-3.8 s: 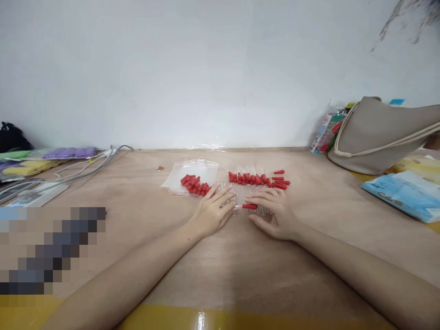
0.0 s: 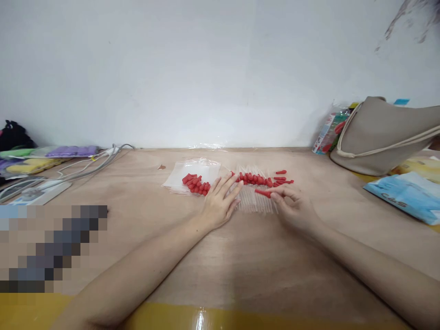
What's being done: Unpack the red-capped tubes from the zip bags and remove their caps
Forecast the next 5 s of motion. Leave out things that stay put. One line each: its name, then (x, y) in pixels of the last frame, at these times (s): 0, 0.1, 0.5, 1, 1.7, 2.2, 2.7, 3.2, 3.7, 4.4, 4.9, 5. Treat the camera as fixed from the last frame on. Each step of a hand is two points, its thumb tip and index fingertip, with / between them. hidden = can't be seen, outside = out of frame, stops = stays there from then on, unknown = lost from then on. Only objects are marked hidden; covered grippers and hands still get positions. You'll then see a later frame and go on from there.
clear tube: (250, 188) (245, 200) (246, 203) (245, 210) (248, 212) (241, 185) hidden hidden hidden hidden hidden hidden
red cap: (263, 193) (259, 203) (253, 204) (251, 211) (256, 214) (303, 172) (296, 185) hidden hidden hidden hidden hidden
clear tube: hidden hidden hidden hidden hidden hidden hidden hidden hidden (259, 174) (247, 199) (247, 204)
red cap: hidden hidden hidden hidden hidden hidden hidden hidden (273, 182) (269, 178) (255, 201) (253, 206)
left hand: (238, 200)/(244, 184) (240, 202)/(246, 190) (239, 204)/(246, 200) (243, 211)/(246, 210) (242, 214)/(246, 213) (232, 193)/(239, 185) (240, 198)/(248, 197) (255, 214)/(252, 197) (253, 213)/(250, 198) (245, 201)/(246, 182) (245, 203)/(246, 201) (246, 204)/(247, 203)
right hand: (273, 193)/(267, 192) (270, 202)/(263, 202) (252, 210)/(251, 199) (253, 213)/(248, 211) (262, 216)/(251, 213) (300, 174)/(299, 172) (295, 180)/(293, 184) (290, 178)/(289, 185) (276, 183)/(276, 180) (274, 183)/(269, 180) (254, 209)/(250, 198) (252, 208)/(248, 201)

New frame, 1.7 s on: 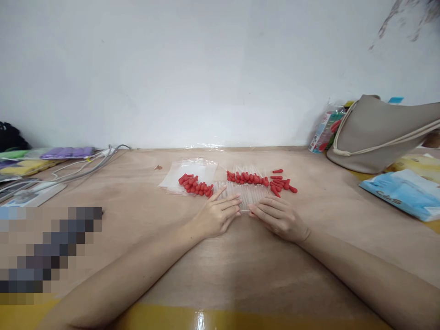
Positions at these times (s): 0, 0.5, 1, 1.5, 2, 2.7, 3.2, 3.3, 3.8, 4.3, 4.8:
clear tube: (244, 212) (237, 185) hidden hidden hidden hidden hidden hidden hidden hidden hidden
red cap: (252, 214) (299, 171) (292, 184) hidden hidden hidden hidden hidden hidden hidden hidden
clear tube: hidden hidden hidden hidden hidden (255, 173) (243, 199) (243, 204) (245, 210) (247, 211) (245, 206)
red cap: hidden hidden hidden hidden (269, 181) (265, 178) (251, 201) (249, 205) (250, 212) (254, 213) (264, 203)
left hand: (238, 214)/(243, 213) (228, 193)/(235, 185) (237, 198)/(244, 197) (251, 213)/(249, 197) (249, 213)/(247, 198) (241, 200)/(242, 181) (241, 203)/(242, 200) (242, 204)/(244, 202) (243, 209)/(244, 210) (242, 211)/(243, 212) (237, 205)/(239, 203)
right hand: (259, 215)/(247, 212) (296, 173)/(295, 171) (292, 179)/(290, 183) (286, 177)/(286, 184) (273, 182)/(273, 180) (270, 182)/(265, 179) (251, 209)/(247, 198) (248, 208)/(244, 200) (253, 210)/(247, 209) (259, 212)/(249, 213) (267, 201)/(261, 199)

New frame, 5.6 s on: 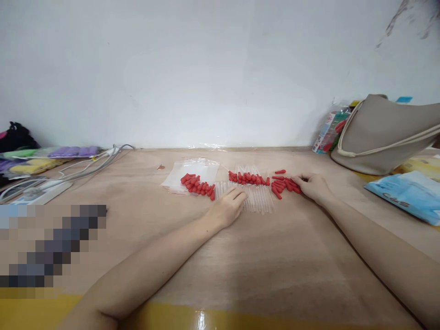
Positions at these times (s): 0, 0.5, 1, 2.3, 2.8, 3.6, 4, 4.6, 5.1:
clear tube: hidden hidden hidden (248, 210) (250, 211) (230, 189) hidden hidden hidden
red cap: hidden hidden (268, 180) (255, 211) (258, 214) (284, 174) (286, 173) hidden hidden
red cap: hidden hidden hidden hidden hidden hidden hidden (261, 178) (266, 170)
left hand: (242, 200)/(248, 201) (254, 213)/(253, 199) (251, 212)/(251, 200) (244, 209)/(247, 209) (242, 211)/(245, 213) (229, 193)/(235, 189) (247, 193)/(253, 194) (261, 208)/(260, 205) (259, 211)/(260, 198)
right hand: (290, 177)/(290, 182) (286, 174)/(286, 177) (269, 174)/(275, 178) (256, 209)/(255, 208) (262, 212)/(255, 212) (286, 177)/(281, 175) (282, 173)/(285, 173) (259, 181)/(262, 178) (264, 171)/(264, 174)

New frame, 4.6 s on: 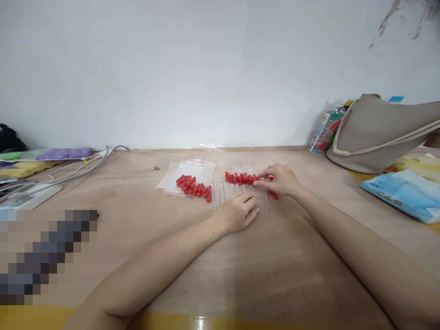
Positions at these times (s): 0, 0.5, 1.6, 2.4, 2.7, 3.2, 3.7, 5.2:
clear tube: hidden hidden (240, 215) (227, 192) (233, 188) hidden hidden hidden
red cap: (258, 179) (262, 171) (245, 217) (272, 179) (286, 165) (284, 174) hidden hidden
left hand: (258, 209)/(257, 206) (256, 212)/(256, 199) (237, 216)/(238, 214) (219, 202)/(227, 191) (228, 192)/(234, 193) (243, 202)/(243, 201) (247, 216)/(244, 200) (238, 217)/(240, 214)
right hand: (255, 182)/(258, 178) (261, 172)/(261, 175) (247, 217)/(242, 214) (280, 187)/(275, 182) (286, 168)/(287, 165) (280, 174)/(280, 174) (265, 178)/(266, 179) (247, 221)/(243, 208)

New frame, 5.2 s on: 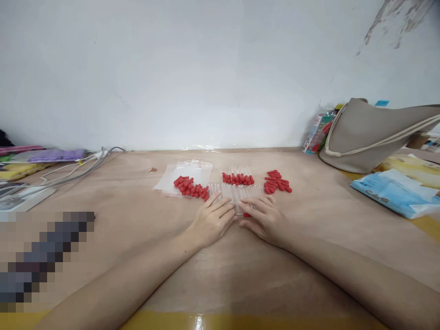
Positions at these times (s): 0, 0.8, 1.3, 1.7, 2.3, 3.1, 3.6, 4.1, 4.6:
clear tube: (239, 214) (239, 220) (225, 188) hidden hidden hidden hidden hidden hidden
red cap: (247, 215) (247, 221) (279, 171) (283, 173) hidden hidden hidden hidden hidden
clear tube: hidden hidden hidden hidden hidden (253, 161) (243, 213) (239, 218) (239, 225)
red cap: hidden hidden hidden hidden hidden (258, 174) (254, 214) (245, 220) (247, 226)
left hand: (235, 217)/(237, 214) (229, 219)/(234, 218) (221, 196)/(229, 190) (235, 199)/(238, 201) (230, 218)/(232, 215) (229, 219)/(233, 216) (233, 216)/(241, 206) (236, 220)/(237, 219) (234, 227)/(237, 226)
right hand: (244, 220)/(240, 208) (255, 223)/(246, 220) (278, 175)/(277, 171) (279, 173)/(281, 173) (276, 172)/(276, 174) (257, 172)/(261, 177) (255, 215)/(250, 212) (246, 224)/(240, 218) (252, 231)/(243, 224)

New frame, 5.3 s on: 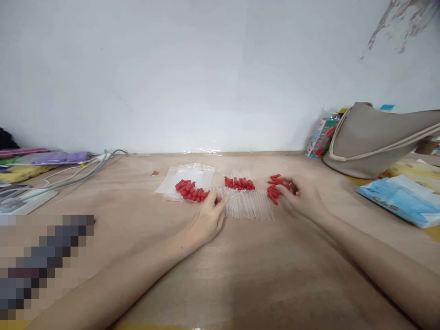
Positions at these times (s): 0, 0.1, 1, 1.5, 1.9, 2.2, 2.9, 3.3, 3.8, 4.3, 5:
red cap: (278, 184) (283, 173) (274, 178) hidden hidden hidden hidden hidden hidden hidden hidden
clear tube: hidden hidden hidden hidden (250, 184) (242, 220) (244, 225) (245, 227) (233, 209) (257, 193) hidden
red cap: hidden hidden hidden (250, 182) (260, 187) (255, 220) (248, 228) (252, 229) (271, 195) (279, 184) (273, 178)
left hand: (223, 206)/(233, 194) (226, 199)/(236, 191) (248, 220)/(249, 207) (233, 227)/(237, 222) (233, 224)/(240, 210) (237, 222)/(240, 212) (239, 229)/(245, 224) (238, 231)/(243, 227) (226, 217)/(234, 206) (252, 200)/(256, 202) (237, 225)/(239, 220)
right hand: (279, 185)/(277, 180) (283, 177)/(284, 174) (275, 177)/(278, 181) (242, 183)/(247, 186) (258, 189)/(255, 187) (264, 223)/(255, 217) (251, 230)/(246, 227) (257, 233)/(248, 228) (277, 200)/(272, 196) (280, 183)/(280, 185) (275, 179)/(274, 182)

